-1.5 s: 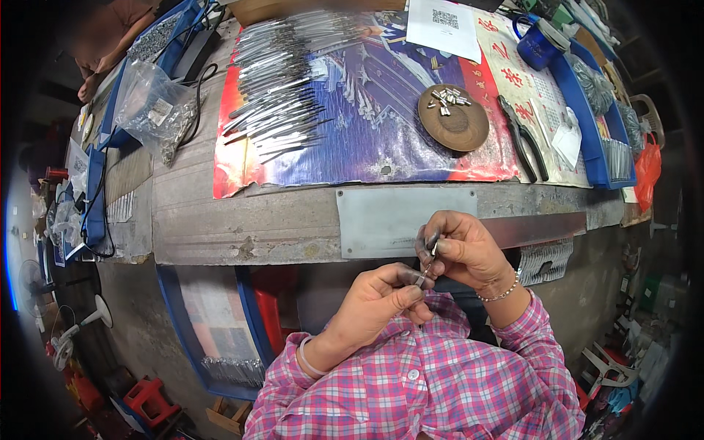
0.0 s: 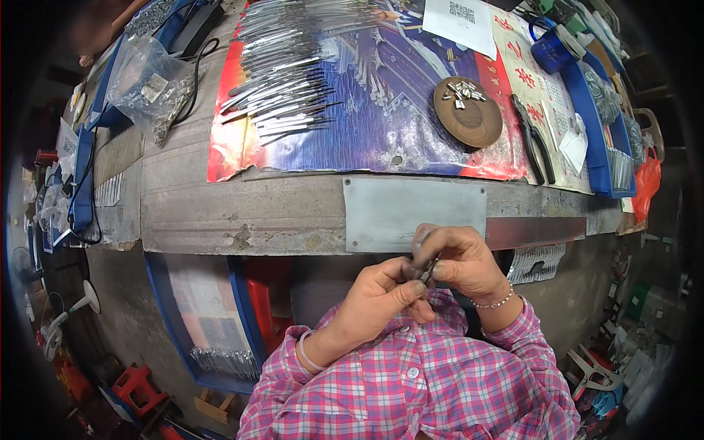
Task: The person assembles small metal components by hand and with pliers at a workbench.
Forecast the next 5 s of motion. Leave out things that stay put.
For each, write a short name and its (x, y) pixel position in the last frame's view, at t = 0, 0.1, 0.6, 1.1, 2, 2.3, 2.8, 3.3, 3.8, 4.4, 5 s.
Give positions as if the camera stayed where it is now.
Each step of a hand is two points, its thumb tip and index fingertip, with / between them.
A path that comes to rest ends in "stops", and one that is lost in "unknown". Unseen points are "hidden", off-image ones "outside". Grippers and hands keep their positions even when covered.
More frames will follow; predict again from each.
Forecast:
slim pointed metal tool: (421, 282) (420, 278) (404, 263) (407, 263) (404, 267) (408, 266) (413, 277) (411, 309) (405, 293) (405, 286) (411, 281)
left hand: (417, 281)/(422, 283) (419, 283)/(423, 285) (414, 270)/(413, 263) (416, 269)/(408, 271) (413, 270)/(404, 273) (411, 280)/(414, 270) (424, 281)/(419, 271) (396, 286)/(415, 296) (409, 278)/(407, 277) (413, 283)/(408, 276) (412, 272)/(410, 266)
right hand: (431, 272)/(428, 268) (430, 270)/(425, 265) (412, 263)/(427, 263) (414, 262)/(428, 264) (416, 259)/(422, 262) (424, 286)/(412, 272) (413, 298)/(399, 277) (416, 323)/(416, 342) (398, 312)/(392, 312) (400, 309)/(390, 297) (402, 302)/(396, 292)

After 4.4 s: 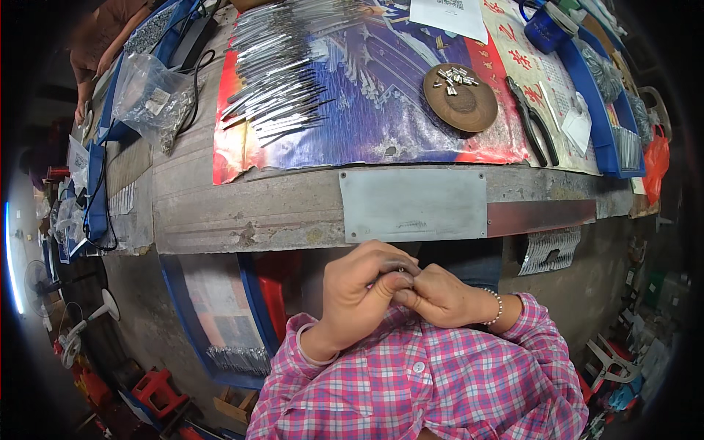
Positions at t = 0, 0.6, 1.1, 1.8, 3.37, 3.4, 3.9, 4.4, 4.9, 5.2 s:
slim pointed metal tool: (403, 275) (409, 270) (408, 264) (404, 268) (430, 277) (430, 278) (428, 278) (424, 271) (423, 266) (419, 261)
black-handled pliers: (530, 119) (530, 119) (530, 119) (530, 119) (530, 119) (530, 119) (530, 119) (530, 119) (531, 114) (528, 195)
left hand: (407, 272)/(404, 265) (407, 261)/(406, 255) (408, 253)/(413, 254) (407, 264)/(416, 261) (429, 280)/(437, 303) (428, 280)/(437, 302) (427, 280)/(435, 300) (423, 280)/(431, 293) (420, 272)/(431, 284) (417, 266)/(433, 272)
right hand: (399, 299)/(390, 288) (400, 292)/(397, 283) (402, 283)/(400, 290) (430, 266)/(431, 258) (450, 239)/(444, 242) (449, 239)/(443, 243) (441, 253)/(440, 254) (511, 191)/(511, 172) (529, 128)/(542, 122) (540, 242)/(520, 247)

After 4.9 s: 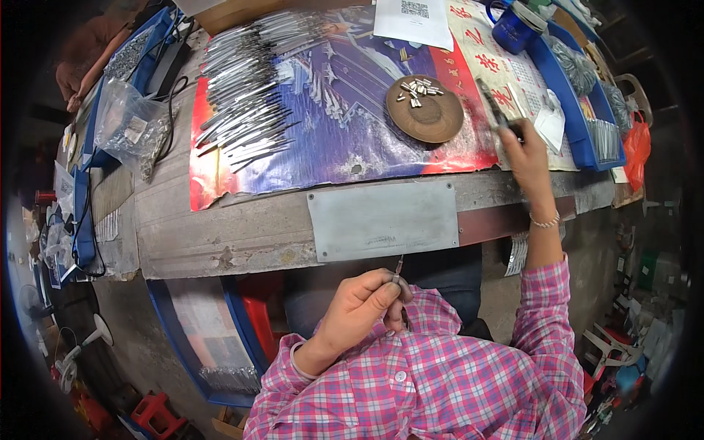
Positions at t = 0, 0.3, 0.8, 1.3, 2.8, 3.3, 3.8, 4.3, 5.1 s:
slim pointed metal tool: (396, 278) (391, 274) (389, 281) (396, 281) (384, 276) (389, 288) (385, 271) (393, 298) (391, 282)
black-handled pliers: (502, 119) (498, 201) (421, 281) (422, 282) (414, 280) (418, 289) (418, 280) (423, 297) (498, 118)
left hand: (393, 285)/(406, 296) (389, 279)/(406, 284) (387, 290)/(404, 291) (392, 289)/(407, 294) (389, 286)/(384, 290) (387, 290)/(389, 313) (387, 273)/(378, 274) (391, 297)/(393, 322) (388, 288)/(402, 291)
right hand: (500, 132)/(513, 125) (513, 247)/(494, 253) (432, 314)/(420, 304) (434, 319)/(421, 307) (417, 310)/(415, 295) (423, 321)/(420, 304) (417, 305)/(416, 289) (426, 325)/(421, 312) (494, 132)/(512, 132)

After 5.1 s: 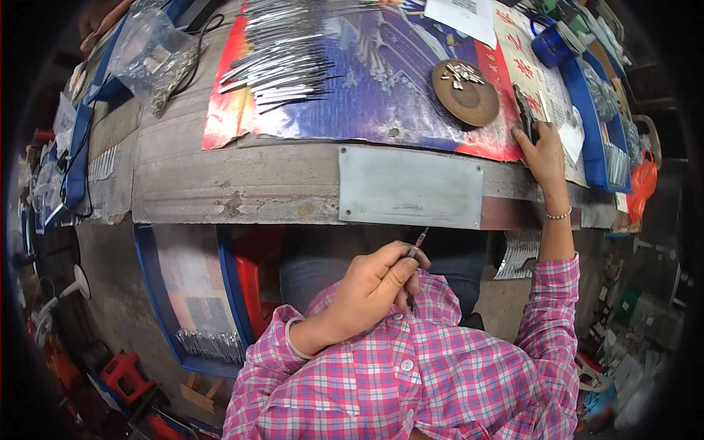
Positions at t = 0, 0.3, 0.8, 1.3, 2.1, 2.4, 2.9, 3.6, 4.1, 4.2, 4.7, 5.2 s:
slim pointed metal tool: (412, 252) (416, 250) (430, 260) (422, 261) (419, 269) (413, 268) (410, 274) (411, 276) (408, 280) (409, 278) (409, 280) (404, 270)
left hand: (411, 258)/(421, 264) (413, 259)/(424, 269) (431, 269)/(435, 282) (421, 269)/(424, 284) (417, 276)/(422, 290) (411, 276)/(417, 290) (408, 282)/(414, 298) (408, 282)/(414, 298) (405, 289)/(410, 303) (405, 286)/(410, 300) (406, 290)/(409, 303) (404, 277)/(411, 281)
right hand: (519, 130)/(535, 135) (508, 141)/(523, 130) (439, 253)/(436, 249) (443, 239)/(438, 234) (436, 251)/(438, 248) (444, 240)/(438, 229) (485, 213)/(478, 212) (439, 252)/(434, 245) (482, 219)/(472, 222) (449, 238)/(442, 241) (423, 261)/(423, 259) (413, 258)/(416, 251)

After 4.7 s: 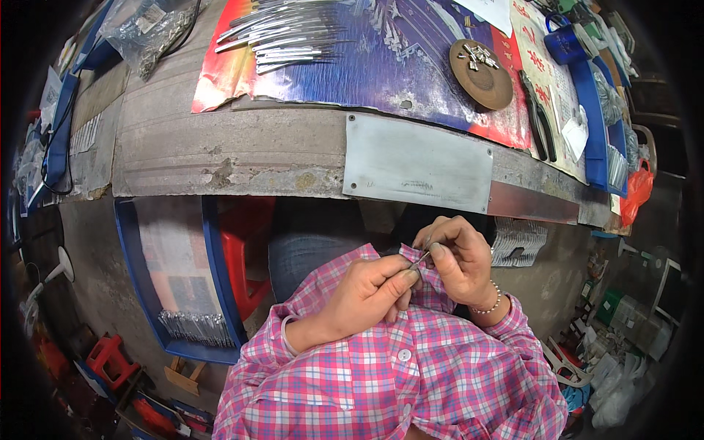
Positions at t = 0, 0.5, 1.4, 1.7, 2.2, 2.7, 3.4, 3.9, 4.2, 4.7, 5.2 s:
slim pointed metal tool: (415, 265) (408, 253) (205, 325) hidden hidden hidden hidden hidden hidden hidden hidden
slim pointed metal tool: hidden hidden hidden hidden hidden hidden (380, 71) (358, 207) (371, 239) (389, 240) (398, 243)
left hand: (412, 275)/(413, 289) (408, 262)/(415, 266) (213, 325)/(206, 325) (190, 281)/(184, 273) (376, 28)/(377, 16) outside (373, 91)/(384, 76) (359, 216)/(376, 206) (372, 250)/(389, 236) (385, 249)/(402, 234) (396, 254)/(409, 236)
right hand: (431, 245)/(431, 243) (420, 242)/(422, 234) (363, 269)/(358, 252) (429, 227)/(426, 213) (493, 172)/(499, 165) (484, 177)/(491, 170) (485, 174)/(491, 170) (509, 138)/(514, 131) (490, 87)/(493, 83) (475, 75)/(479, 69) (484, 76)/(489, 68)

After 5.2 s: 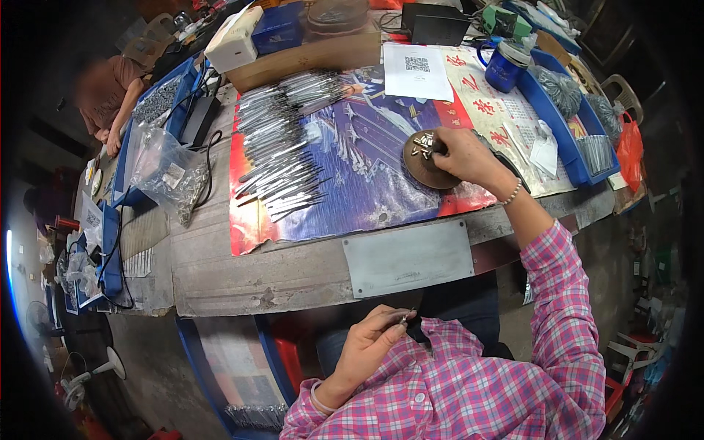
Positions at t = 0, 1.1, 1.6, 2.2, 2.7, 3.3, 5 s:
slim pointed metal tool: (403, 320) (427, 316) (426, 315) (421, 314) (425, 319) (404, 304) (402, 307)
small silver metal sleeve: hidden (432, 288) (429, 285) (423, 301) (426, 311) hidden hidden
left hand: (403, 328)/(411, 312) (423, 320)/(432, 322) (422, 321)/(430, 323) (418, 317)/(426, 319) (424, 322)/(428, 323) (409, 303)/(403, 305) (408, 304)/(410, 303)
right hand: (439, 155)/(442, 144) (438, 284)/(435, 272) (435, 287)/(434, 269) (426, 303)/(417, 286) (424, 312)/(426, 308) (412, 300)/(422, 299) (407, 329)/(402, 327)

